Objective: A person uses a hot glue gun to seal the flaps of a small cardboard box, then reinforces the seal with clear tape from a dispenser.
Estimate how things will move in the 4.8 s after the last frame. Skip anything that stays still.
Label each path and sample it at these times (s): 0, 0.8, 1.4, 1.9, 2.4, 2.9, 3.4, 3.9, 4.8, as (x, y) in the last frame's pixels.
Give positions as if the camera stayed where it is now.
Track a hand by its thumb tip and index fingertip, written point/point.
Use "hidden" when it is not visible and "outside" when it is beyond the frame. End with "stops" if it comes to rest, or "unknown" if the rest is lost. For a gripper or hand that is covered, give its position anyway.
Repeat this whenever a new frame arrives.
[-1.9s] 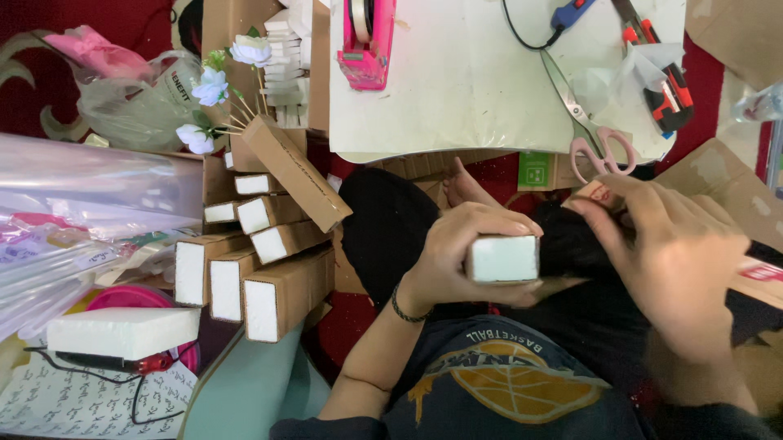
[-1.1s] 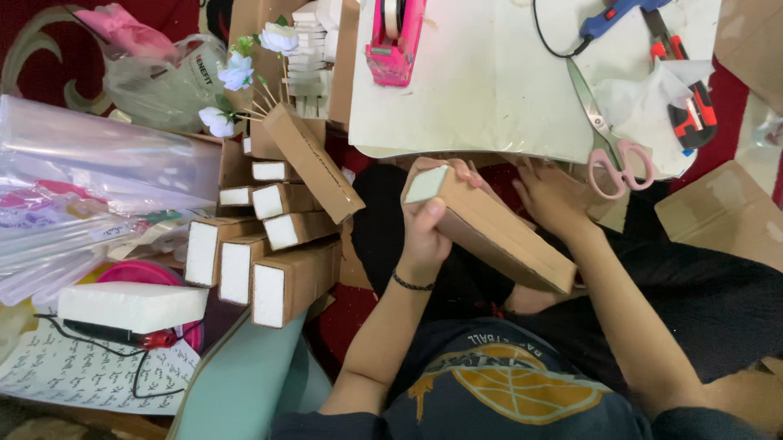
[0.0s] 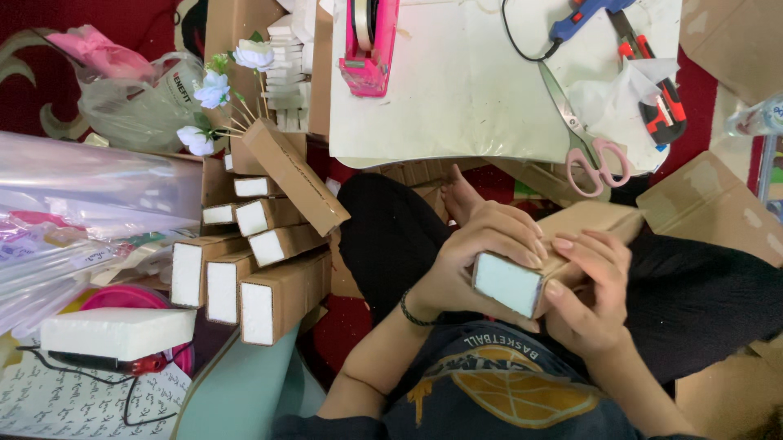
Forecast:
cardboard-wrapped foam block: (557, 254) (642, 234) (557, 263) (572, 269) (572, 263) (537, 241) (527, 238) (502, 238) (514, 239)
pink tape dispenser: (368, 35) (368, 35) (368, 35) (368, 35) (383, 42) (443, 92) (461, 84) stops
pink-handled scissors: (579, 131) (579, 131) (579, 131) (579, 131) (579, 131) (579, 131) (579, 131) (579, 131) (576, 158)
left hand: (543, 325)/(538, 257) (528, 251)/(532, 227) (499, 262)/(506, 248) (369, 90)/(319, 63) (404, 84)/(367, 63) (459, 164)/(423, 127) (442, 217)/(447, 195) (433, 211)/(436, 203) (447, 209)/(450, 202)
right hand: (546, 281)/(561, 260) (538, 240)/(536, 241) (512, 271)/(504, 209) (520, 262)/(506, 219) (532, 243)/(520, 207) (486, 221)/(473, 189) (453, 219)/(461, 201) (591, 166)/(592, 164) (568, 199)/(611, 137)

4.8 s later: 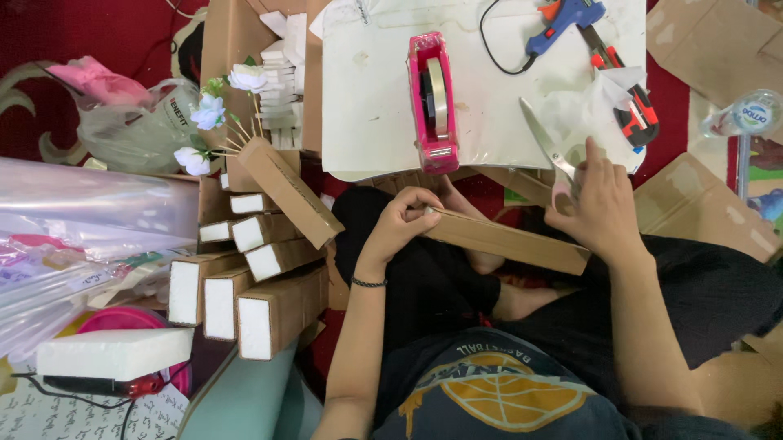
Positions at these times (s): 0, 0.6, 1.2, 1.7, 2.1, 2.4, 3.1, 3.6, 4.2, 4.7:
cardboard-wrapped foam block: (504, 242) (515, 236) (599, 215) (581, 218) (573, 215) (569, 209) (553, 208) (551, 196) (552, 193) (558, 178)
pink-handled scissors: (560, 163) (646, 221) (702, 196) (644, 162) (644, 183) stops
left hand: (438, 215)/(441, 209) (443, 204)/(446, 203) (525, 195)/(525, 196) (526, 199)/(520, 190) (524, 209)/(516, 193) (509, 215)/(503, 192) (483, 208)/(480, 189) (473, 190)/(474, 174) (475, 185)/(478, 168) (479, 179)/(479, 165)
right hand: (555, 201)/(590, 141) (659, 261)/(654, 217) (693, 204)/(696, 192) (621, 177)/(651, 162) (554, 220)/(556, 200) (514, 230)/(517, 187) (502, 219)/(494, 188) (483, 136)/(488, 135) (479, 135)/(481, 141) (487, 178)/(488, 184)

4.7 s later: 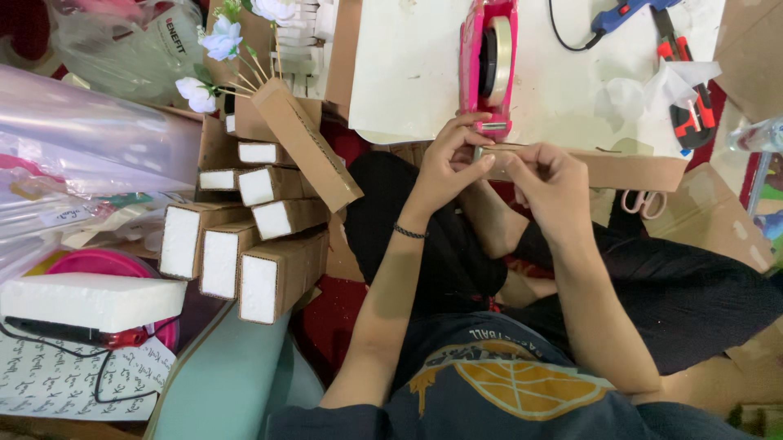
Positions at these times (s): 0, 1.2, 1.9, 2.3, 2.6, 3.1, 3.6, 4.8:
cardboard-wrapped foam block: (580, 169) (590, 159) (593, 156) (592, 155) (593, 156) (593, 158) (589, 158) (587, 161)
right hand: (505, 159)/(504, 166) (503, 185)/(503, 184) (501, 185)/(501, 188) (498, 183)/(501, 183) (495, 182)/(499, 182) (499, 183)/(503, 184) (497, 179)/(502, 183) (519, 179)/(525, 133)

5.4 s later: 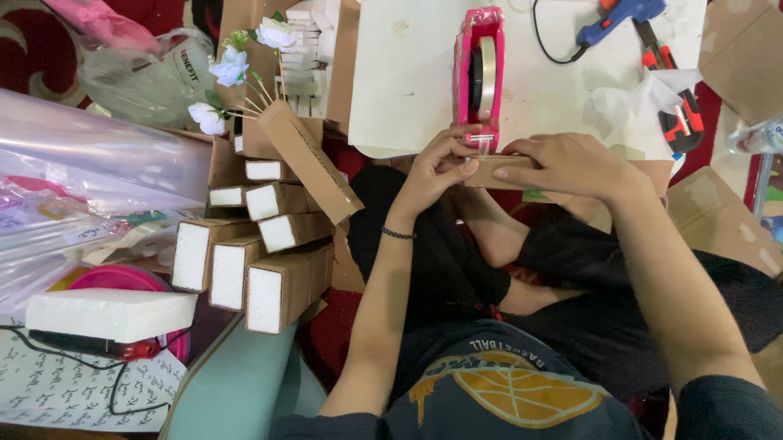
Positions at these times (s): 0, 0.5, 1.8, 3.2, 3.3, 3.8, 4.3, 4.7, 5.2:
left hand: (479, 165)/(478, 154) (480, 164)/(480, 155) (474, 165)/(473, 159) (472, 164)/(472, 156) (470, 164)/(473, 155) (488, 182)/(474, 158) (486, 175)/(474, 158) (486, 171)/(473, 159) (484, 168)/(472, 158)

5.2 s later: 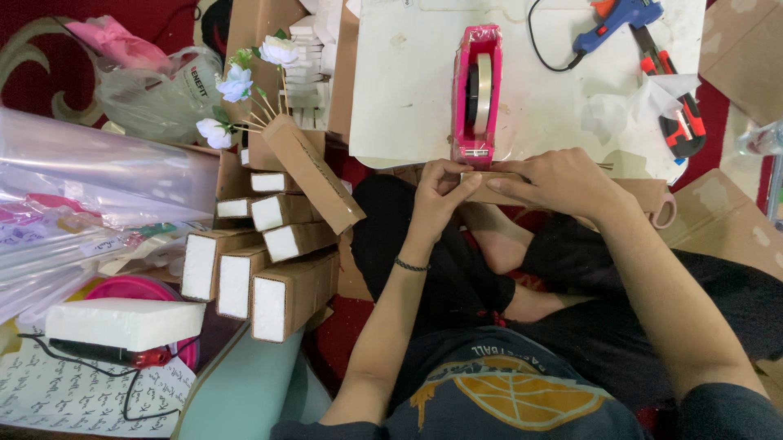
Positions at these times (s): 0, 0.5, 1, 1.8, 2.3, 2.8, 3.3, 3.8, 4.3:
cardboard-wrapped foam block: (562, 193) (558, 193) (559, 197) (562, 196) (575, 215) (578, 231) (573, 220) (569, 214) (567, 208)
left hand: (480, 179)/(469, 169) (480, 176)/(470, 168) (482, 178)/(469, 168) (466, 152)/(472, 144) (472, 141)/(476, 134) (467, 146)/(472, 134) (443, 183)/(454, 169) (483, 211)/(473, 177) (483, 216)/(471, 179)
right hand: (496, 186)/(502, 171) (497, 188)/(497, 168) (495, 184)/(482, 177) (503, 185)/(488, 171) (518, 209)/(501, 195) (525, 234)/(501, 210) (517, 231)/(494, 209) (505, 229)/(494, 210) (503, 227)/(493, 210)

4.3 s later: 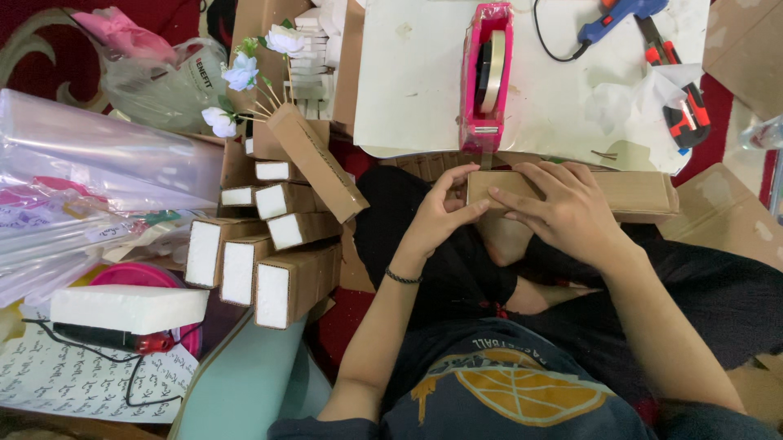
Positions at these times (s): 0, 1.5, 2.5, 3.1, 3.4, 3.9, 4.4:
left hand: (487, 202)/(476, 167) (492, 194)/(480, 165) (491, 185)/(482, 164) (486, 172)/(481, 166) (484, 170)/(481, 167) (491, 172)/(488, 164) (455, 151)/(452, 143)
right hand: (507, 213)/(498, 196) (506, 204)/(499, 190) (503, 205)/(499, 190) (503, 205)/(504, 195) (501, 203)/(501, 194) (506, 205)/(522, 153) (502, 199)/(508, 155)

